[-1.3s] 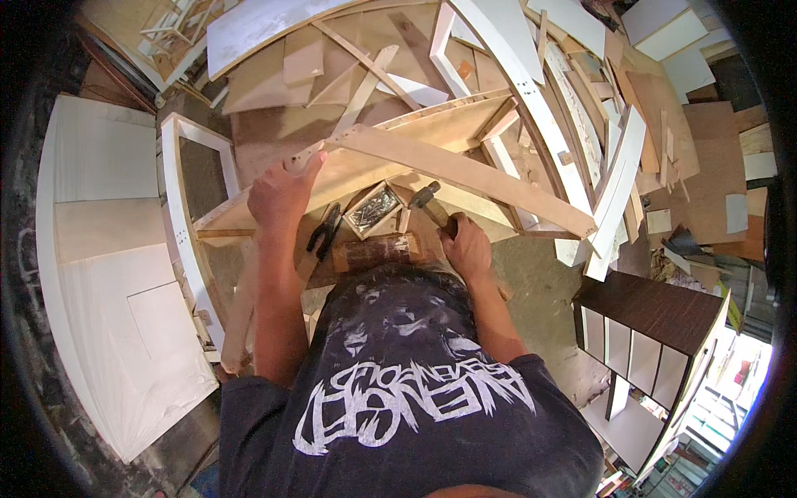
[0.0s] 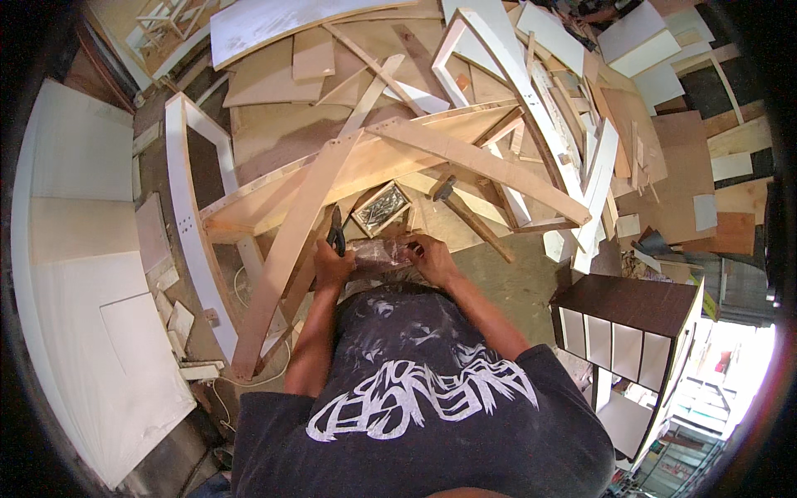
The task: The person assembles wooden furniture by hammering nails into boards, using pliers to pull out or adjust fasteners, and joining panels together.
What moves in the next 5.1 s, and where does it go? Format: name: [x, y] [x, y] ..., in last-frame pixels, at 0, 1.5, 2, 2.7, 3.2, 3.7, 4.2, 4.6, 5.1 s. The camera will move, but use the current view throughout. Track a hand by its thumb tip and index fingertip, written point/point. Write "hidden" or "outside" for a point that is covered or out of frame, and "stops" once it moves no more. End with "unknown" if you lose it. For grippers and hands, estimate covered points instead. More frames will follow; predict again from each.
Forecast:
wooden-handled hammer: [468, 219] [468, 219] [468, 219] [468, 219] [464, 214] [488, 217] [467, 218] [429, 157] [416, 159]
black-handled pliers: [336, 235] [385, 159] [388, 157] [388, 159] [383, 154] [375, 158] [387, 149] [388, 149] [399, 153]
left hand: [349, 249]/[328, 240] [335, 179]/[307, 164] [338, 186]/[310, 157] [383, 194]/[374, 183] [403, 167]/[395, 161] [396, 165]/[388, 156] [409, 157]/[400, 164] [407, 152]/[399, 154] [415, 152]/[408, 156]
right hand: [406, 253]/[406, 240] [389, 167]/[402, 149] [392, 171]/[402, 148] [386, 187]/[406, 155] [473, 222]/[484, 208] [499, 238]/[501, 241] [490, 248]/[487, 239] [448, 197]/[454, 180] [443, 197]/[453, 183]

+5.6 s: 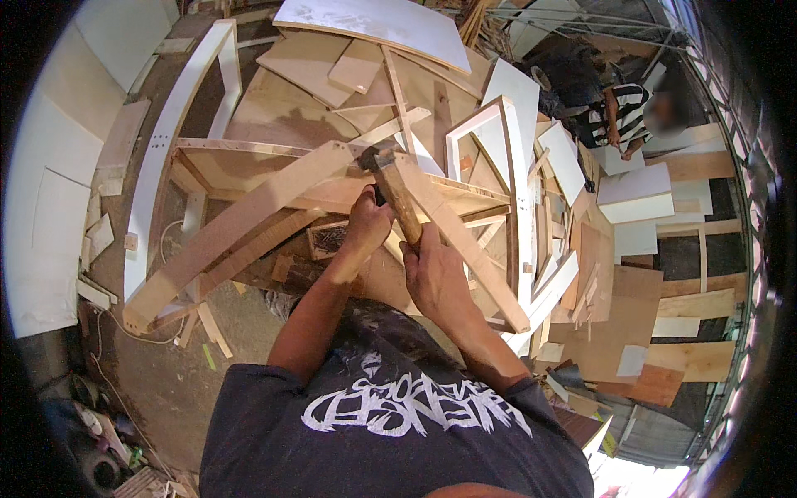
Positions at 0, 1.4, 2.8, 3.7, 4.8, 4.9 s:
wooden-handled hammer: [400, 204] [404, 200] [424, 191] [413, 197] [405, 190] [404, 197]
left hand: [395, 200]/[388, 204] [393, 204]/[385, 207] [392, 201]/[386, 205] [382, 211]/[378, 207] [389, 210]/[384, 205] [394, 212]/[389, 207]

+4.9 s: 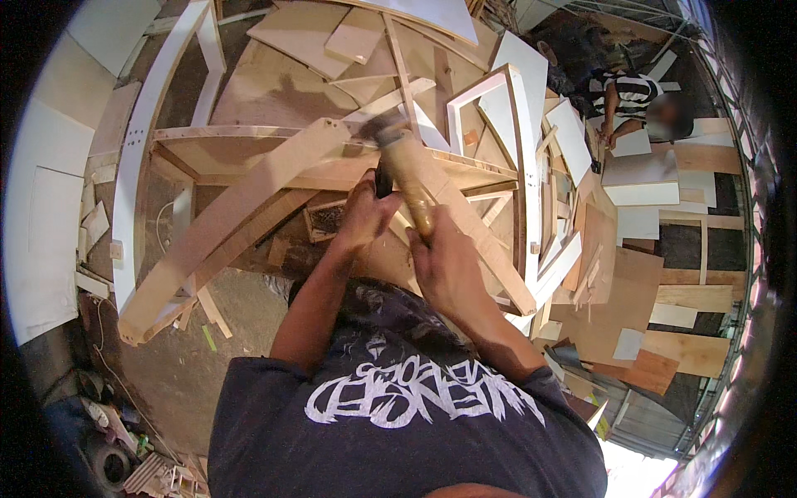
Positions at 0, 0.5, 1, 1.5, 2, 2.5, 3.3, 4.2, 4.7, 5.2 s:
wooden-handled hammer: [411, 184] [413, 182] [411, 176] [422, 170] [415, 174] [439, 185] [407, 180] [381, 181] [379, 177] [394, 172]
right hand: [416, 234]/[428, 219] [424, 228]/[441, 217] [413, 225]/[427, 212] [418, 231]/[433, 212] [405, 234]/[425, 221] [424, 236]/[437, 221] [391, 208]/[396, 202] [376, 207]/[393, 203] [376, 201]/[393, 201] [387, 200]/[405, 195]

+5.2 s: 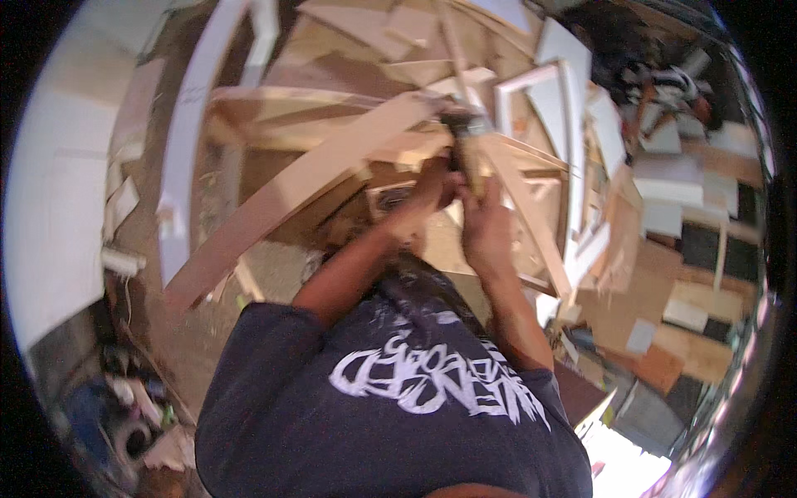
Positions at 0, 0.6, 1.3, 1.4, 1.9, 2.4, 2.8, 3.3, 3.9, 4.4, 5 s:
wooden-handled hammer: [472, 164] [527, 178] [445, 231] [426, 232] [377, 224] [416, 241] [437, 244] [440, 236] [471, 239] stops
black-handled pliers: hidden [451, 148] [447, 159] [447, 159] [447, 159] [447, 159] [447, 159] [447, 159] [441, 160] [451, 187] hidden
left hand: [468, 173]/[466, 164] [474, 167]/[455, 160] [326, 253]/[306, 237] [260, 255]/[216, 245] [239, 247]/[204, 205] [373, 139]/[355, 98] [375, 135]/[353, 106] [409, 119]/[403, 92] [407, 124]/[405, 101] [404, 137]/[401, 104] [402, 139]/[382, 115]
right hand: [463, 189]/[477, 185] [513, 195]/[505, 189] [437, 249]/[440, 242] [421, 252]/[426, 246] [378, 240]/[384, 219] [410, 255]/[423, 251] [430, 254]/[441, 255] [435, 250]/[445, 242] [413, 177]/[423, 165] [401, 229]/[401, 208] [415, 243]/[415, 222]

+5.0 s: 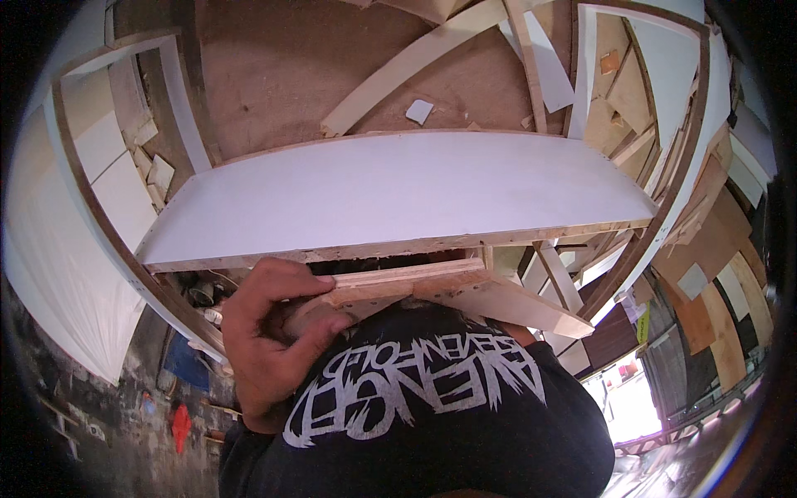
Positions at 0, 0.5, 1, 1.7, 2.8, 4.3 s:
black-handled pliers: hidden hidden hidden [444, 238] [425, 324] [413, 279]
left hand: [354, 328]/[322, 282] [350, 315]/[302, 285] [379, 310]/[324, 287] [383, 251]/[308, 255] [370, 263]/[299, 226] [381, 262]/[319, 236]
right hand: [437, 264]/[438, 241] [438, 261]/[441, 238] [437, 256]/[440, 235] [427, 230]/[437, 212] [411, 295]/[402, 266] [397, 249]/[398, 237]

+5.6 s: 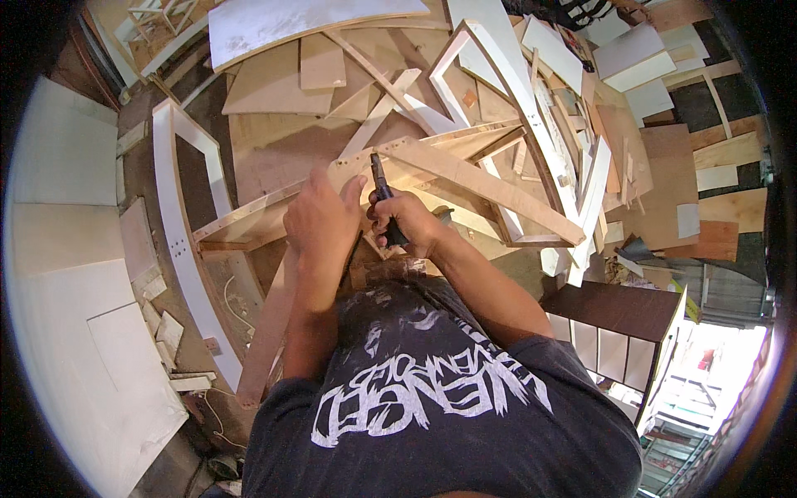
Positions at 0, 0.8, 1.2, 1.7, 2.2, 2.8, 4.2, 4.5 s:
black-handled pliers: [385, 199] [370, 208] [369, 210] [363, 194] [361, 199] [358, 201] [371, 195] [369, 195]
left hand: [361, 178]/[325, 179] [359, 186]/[310, 179] [358, 239]/[357, 224] [389, 233]/[378, 217] [387, 234]/[371, 217] [394, 230]/[377, 223] [397, 208]/[371, 221] [396, 210]/[366, 224]
right hand: [377, 220]/[372, 208] [369, 230]/[355, 211] [366, 226]/[352, 213] [348, 199]/[356, 219] [351, 202]/[359, 214] [347, 203]/[341, 212] [362, 205]/[367, 203] [363, 205]/[371, 206]

